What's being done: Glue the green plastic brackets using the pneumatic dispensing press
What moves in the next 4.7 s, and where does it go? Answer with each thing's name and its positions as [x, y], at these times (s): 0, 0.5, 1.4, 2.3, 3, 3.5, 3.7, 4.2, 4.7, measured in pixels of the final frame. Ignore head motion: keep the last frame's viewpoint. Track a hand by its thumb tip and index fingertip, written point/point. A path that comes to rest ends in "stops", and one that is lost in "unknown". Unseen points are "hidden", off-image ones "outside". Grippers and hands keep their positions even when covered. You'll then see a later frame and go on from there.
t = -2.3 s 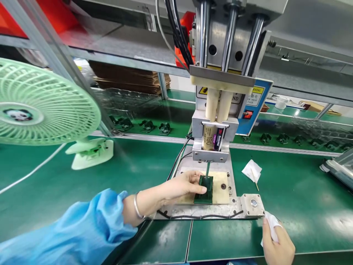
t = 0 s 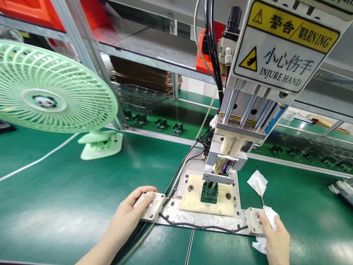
green plastic bracket: [210, 191] [210, 191] [210, 191] [210, 191] [210, 191] [208, 194] [205, 206] [196, 264] outside
crumpled white wiping cloth: [267, 224] [267, 223] [267, 224] [268, 226] [269, 226] [269, 224] [269, 224] [276, 259] outside
left hand: [154, 191]/[154, 191] [154, 192]/[154, 192] [155, 191]/[154, 191] [155, 193]/[153, 192] [193, 197]/[190, 173] [214, 196]/[215, 185] [216, 192]/[210, 203] outside/[193, 236] outside/[221, 262]
right hand: [260, 211]/[262, 216] [260, 212]/[263, 216] [260, 212]/[262, 218] [261, 213]/[263, 221] [261, 213]/[263, 219] [260, 212]/[263, 218] [261, 212]/[265, 223] [267, 252]/[270, 245] outside

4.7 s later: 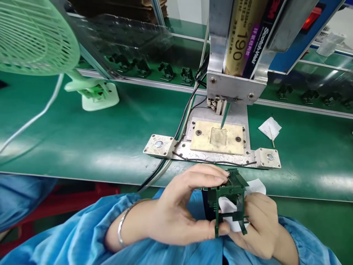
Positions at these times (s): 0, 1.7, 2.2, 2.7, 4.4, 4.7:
green plastic bracket: hidden hidden hidden [178, 126] [217, 137] [217, 137]
crumpled white wiping cloth: [238, 208] hidden hidden [276, 172] hidden hidden

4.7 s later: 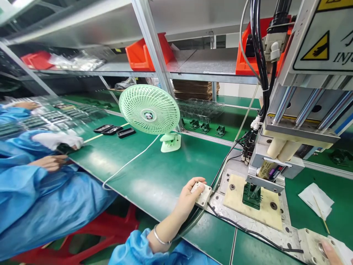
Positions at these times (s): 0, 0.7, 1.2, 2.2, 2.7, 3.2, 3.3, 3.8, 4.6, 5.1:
green plastic bracket: [252, 196] [252, 196] [252, 196] [252, 196] [252, 196] [252, 196] [252, 196] [253, 190] outside outside
crumpled white wiping cloth: hidden [340, 259] [339, 260] [340, 262] [339, 261] [339, 260] [339, 260] [339, 260] outside outside
left hand: [205, 183]/[204, 180] [205, 183]/[204, 181] [205, 183]/[203, 179] [206, 183]/[203, 179] [206, 183]/[203, 179] [208, 183]/[204, 175] [209, 182]/[205, 173] [257, 200]/[254, 180] outside outside

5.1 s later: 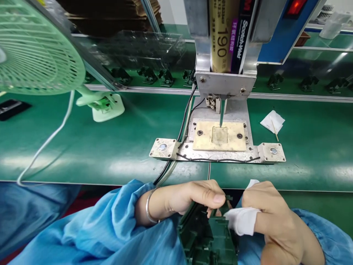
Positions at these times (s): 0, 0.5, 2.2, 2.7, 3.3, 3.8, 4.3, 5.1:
green plastic bracket: [208, 237] [221, 182] hidden hidden hidden hidden hidden hidden
green plastic bracket: hidden hidden hidden hidden [200, 155] [218, 131] [218, 134] [218, 134]
crumpled white wiping cloth: [244, 216] [278, 184] hidden hidden [284, 170] [284, 170] [282, 161] [279, 157]
left hand: [227, 206]/[214, 222] [220, 202]/[213, 159] unknown
right hand: outside/[232, 229] [275, 190]/[272, 177] unknown

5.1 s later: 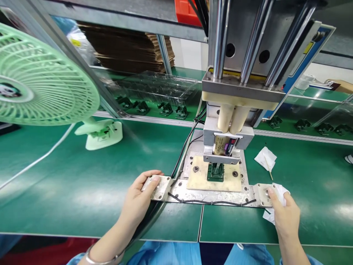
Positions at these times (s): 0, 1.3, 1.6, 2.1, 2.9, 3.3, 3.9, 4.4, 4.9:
green plastic bracket: [216, 172] [216, 172] [216, 172] [216, 172] [216, 172] [216, 172] [216, 172] [213, 186] [198, 224]
crumpled white wiping cloth: [277, 199] [279, 195] [278, 195] [278, 195] [278, 195] [277, 195] [279, 194] [278, 193] [287, 195]
left hand: [161, 176]/[160, 173] [161, 175]/[161, 174] [161, 175]/[161, 174] [162, 175]/[161, 174] [161, 175]/[160, 174] [160, 175]/[160, 174] [211, 182]/[206, 155] [220, 177]/[208, 183] [198, 253]/[197, 206]
right hand: [269, 189]/[277, 204] [267, 188]/[270, 183] [268, 187]/[270, 184] [268, 188]/[270, 186] [268, 188]/[270, 186] [267, 188]/[270, 185] [267, 188]/[270, 185] [268, 188]/[269, 183] [274, 190]/[281, 185]

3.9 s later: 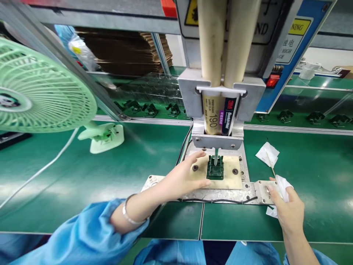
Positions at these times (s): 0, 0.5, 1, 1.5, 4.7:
green plastic bracket: [215, 168] [211, 184] [196, 222] [221, 257] hidden
crumpled white wiping cloth: [281, 191] [280, 190] [290, 191] outside [287, 200]
left hand: [209, 181]/[204, 153] [217, 175]/[206, 182] [193, 254]/[190, 207] outside/[216, 241] [181, 175]/[191, 162]
right hand: [269, 185]/[272, 181] [269, 185]/[271, 179] [276, 186]/[283, 181] outside [282, 190]/[289, 209]

